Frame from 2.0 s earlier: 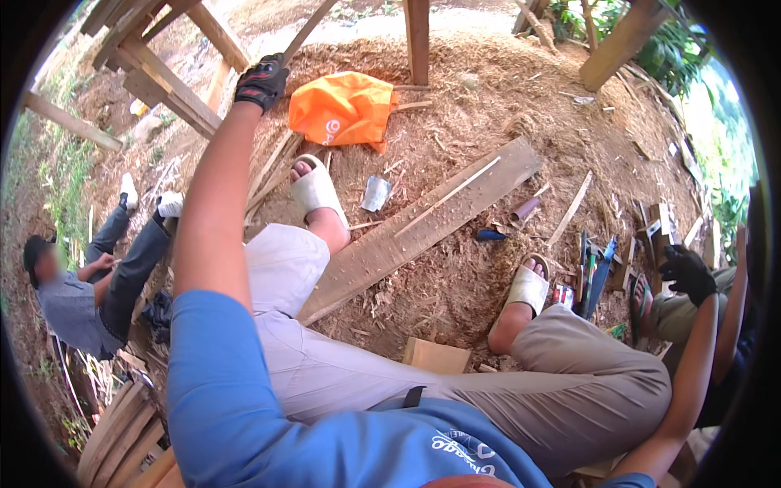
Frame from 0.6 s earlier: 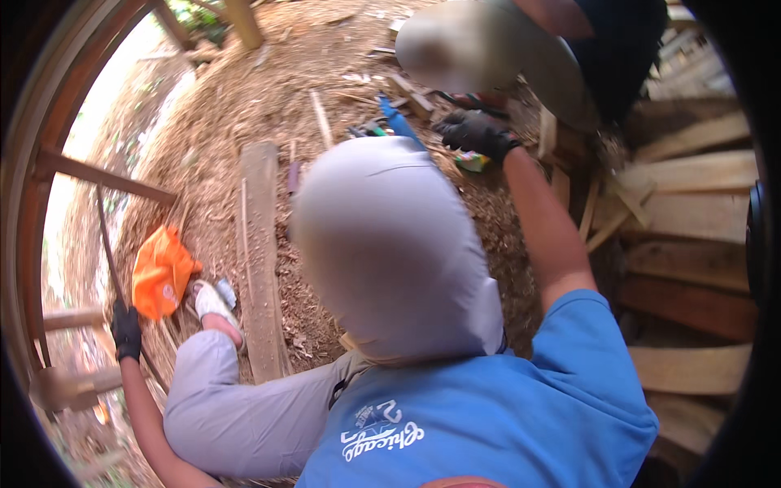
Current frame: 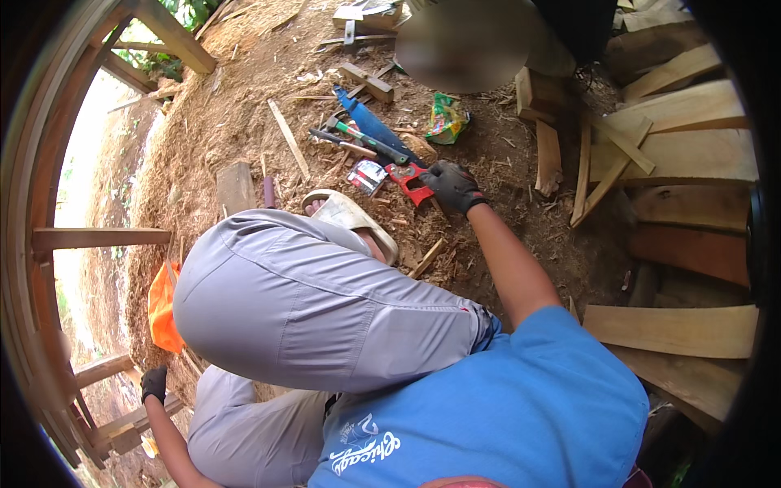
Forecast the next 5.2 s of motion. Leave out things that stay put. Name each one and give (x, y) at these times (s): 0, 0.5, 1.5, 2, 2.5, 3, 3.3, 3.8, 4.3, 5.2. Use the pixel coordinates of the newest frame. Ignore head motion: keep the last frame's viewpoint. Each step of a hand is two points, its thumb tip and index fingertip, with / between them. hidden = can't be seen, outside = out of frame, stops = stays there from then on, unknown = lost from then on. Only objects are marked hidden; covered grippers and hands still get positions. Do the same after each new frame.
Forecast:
long curved wooden strip: (153, 329) (173, 314) stops
wooden-handled chisel: (345, 144) (361, 138) (304, 128) (246, 232) (280, 175) (327, 133) (320, 135) (339, 138) (326, 138) (326, 138)
left hand: (161, 371)/(158, 379) (180, 365)/(184, 376) (184, 331)/(188, 337) (211, 289)/(202, 269) (223, 297)/(222, 291) (244, 279)/(238, 275) (274, 187)/(264, 190) (264, 179)/(261, 181) (260, 184)/(261, 185) (194, 319)/(194, 323)
right hand: (419, 176)/(427, 178) (362, 152)/(367, 150) (308, 109)/(320, 108) (222, 220)/(237, 215) (261, 154)/(272, 152) (322, 102)/(325, 100) (318, 109)/(320, 107) (334, 111)/(336, 111) (299, 115)/(292, 103) (261, 145)/(257, 138)

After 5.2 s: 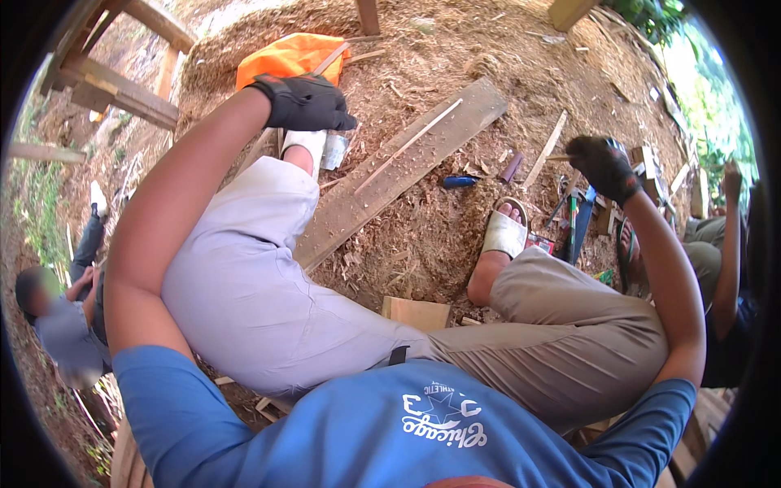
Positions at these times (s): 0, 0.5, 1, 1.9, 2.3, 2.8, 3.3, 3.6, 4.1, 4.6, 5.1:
thin wooden stick: (409, 145) (409, 145) (409, 145) (409, 145) (409, 145) (409, 145) (412, 156) (417, 154) (425, 150) (426, 149) (448, 138)
short flat wood piece: (558, 157) (564, 155) (523, 146) (447, 136) (433, 122) (403, 112) (399, 107) (407, 113) (408, 113) (410, 117) (436, 136)
left hand: (352, 130)/(334, 124) (364, 161)/(356, 159) (377, 174)/(373, 174) (411, 136)/(404, 128) (437, 133)/(424, 128) (399, 120)/(397, 124) (395, 112)/(389, 116) (403, 122)/(397, 123) (407, 122)/(403, 126) (405, 122)/(403, 131) (433, 143)/(426, 146)
right hand: (573, 158)/(571, 146) (573, 156)/(574, 147) (578, 157)/(579, 150) (467, 133)/(463, 130) (441, 123)/(432, 116) (434, 151)/(455, 124) (417, 166)/(435, 131) unknown

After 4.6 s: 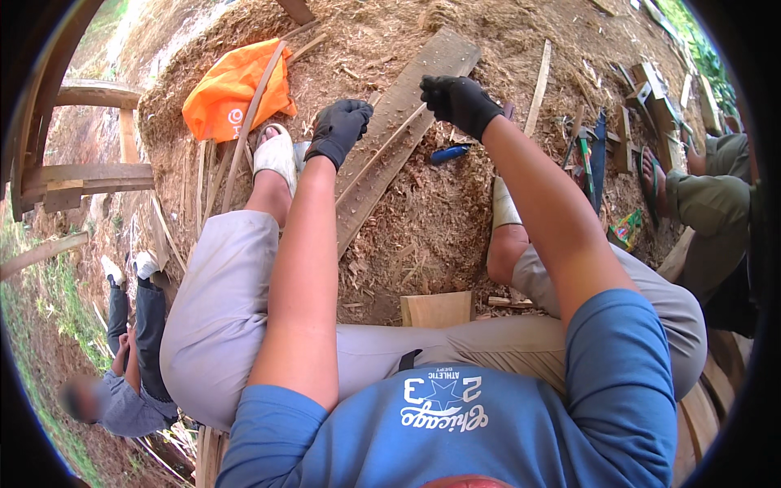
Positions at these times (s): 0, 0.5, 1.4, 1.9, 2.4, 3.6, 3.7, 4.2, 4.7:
thin wooden stick: (382, 150) (412, 120) (223, 188) hidden hidden hidden hidden hidden hidden
short flat wood piece: (371, 100) (406, 112) (168, 30) (189, 37) (182, 53) (202, 58) (204, 55) (185, 63) (196, 57)
left hand: (368, 106)/(370, 116) (406, 120)/(401, 125) (158, 59)/(173, 44) (186, 72)/(196, 48) (181, 83)/(189, 59) (196, 102)/(194, 75) (197, 102)/(197, 75) (185, 108)/(187, 76) (191, 100)/(195, 73)
right hand: (428, 75)/(422, 85) (416, 112)/(436, 122) (323, 10)/(332, 30) (189, 96)/(234, 114) (179, 139)/(223, 136) (202, 146)/(236, 142) (199, 154)/(231, 144) (207, 137)/(231, 138) (208, 136)/(237, 136)

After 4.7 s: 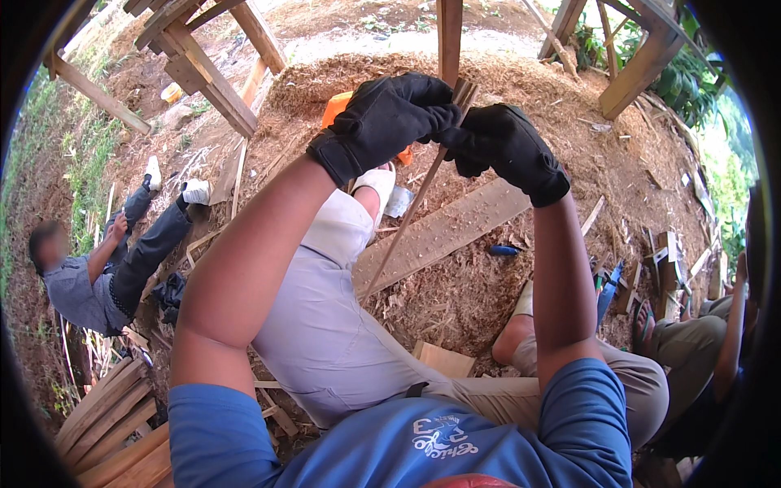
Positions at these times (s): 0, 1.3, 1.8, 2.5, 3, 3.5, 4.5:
thin wooden stick: (421, 193) (429, 186) (426, 188) (428, 185) (430, 186) (429, 186) (434, 170)
short flat wood piece: (461, 95) (445, 139) (442, 137) (442, 133) (446, 133) (447, 132) (439, 148)
left hand: (453, 114)/(443, 99) (432, 157)/(437, 151) (434, 156)/(438, 151) (436, 151)/(436, 151) (442, 150)/(439, 148) (443, 150)/(438, 149) (432, 165)/(421, 165)
right hand: (448, 138)/(451, 150) (470, 114)/(472, 138) (464, 107)/(458, 131) (464, 105)/(455, 128) (467, 105)/(459, 129) (468, 105)/(459, 129) (490, 97)/(473, 112)

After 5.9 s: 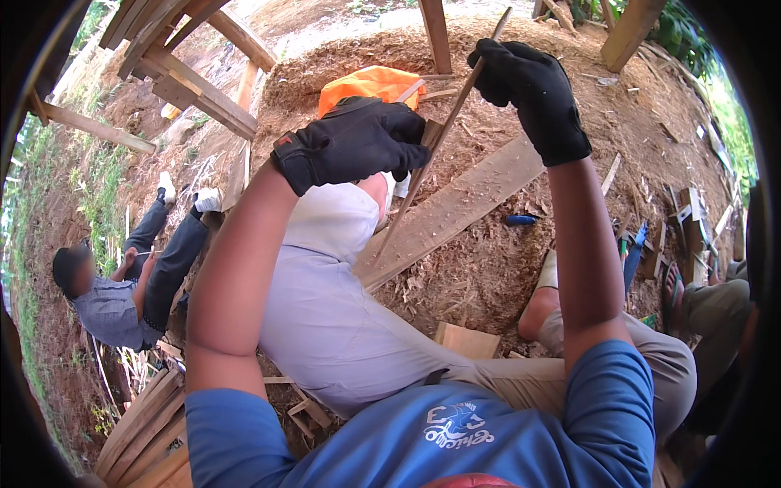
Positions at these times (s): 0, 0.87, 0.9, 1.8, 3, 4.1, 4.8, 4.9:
thin wooden stick: (437, 143) (441, 149) (439, 147) (435, 172) (433, 163) (437, 153) stops
short flat wood piece: (430, 135) (437, 138) (436, 134) (446, 136) (438, 141) (429, 147) stops
left hand: (425, 157)/(405, 156) (429, 161)/(418, 154) (430, 161)/(418, 154) (437, 162)/(424, 143) (441, 161)/(422, 165) (419, 167)/(416, 151) (414, 180)/(413, 163) (415, 179)/(413, 161)
right hand: (494, 57)/(474, 57) (495, 56)/(479, 59) (494, 56)/(478, 58) (516, 53)/(498, 72) (520, 49)/(500, 67) (550, 38)/(531, 52) stops

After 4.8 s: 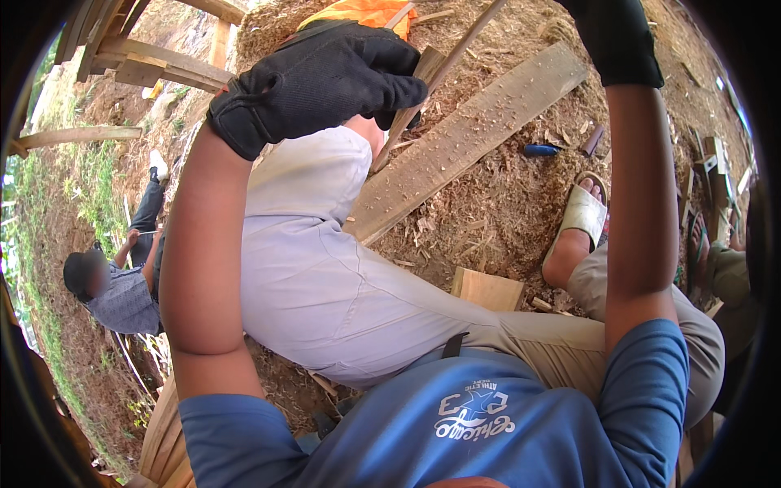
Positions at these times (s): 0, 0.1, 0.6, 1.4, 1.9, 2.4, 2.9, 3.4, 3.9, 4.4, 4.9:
thin wooden stick: (439, 73) (439, 72) (438, 73) (468, 49) (477, 45) (477, 46) (444, 21) outside outside outside outside
short flat wood piece: (425, 68) (425, 67) (423, 66) (435, 65) (437, 64) (436, 64) (411, 53) (356, 18) (365, 18) stops
left hand: (408, 106)/(405, 84) (409, 103)/(404, 81) (408, 107)/(405, 84) (421, 87)/(403, 82) (428, 94)/(406, 90) (433, 97)/(400, 89) (412, 80)/(387, 77) (365, 45)/(355, 45) (363, 49)/(354, 46) (369, 48)/(357, 45) (364, 50)/(356, 52)
right hand: outside outside outside outside outside outside outside (414, 139)/(360, 122) (405, 138)/(354, 116) (402, 137)/(353, 115) (399, 144)/(347, 124)

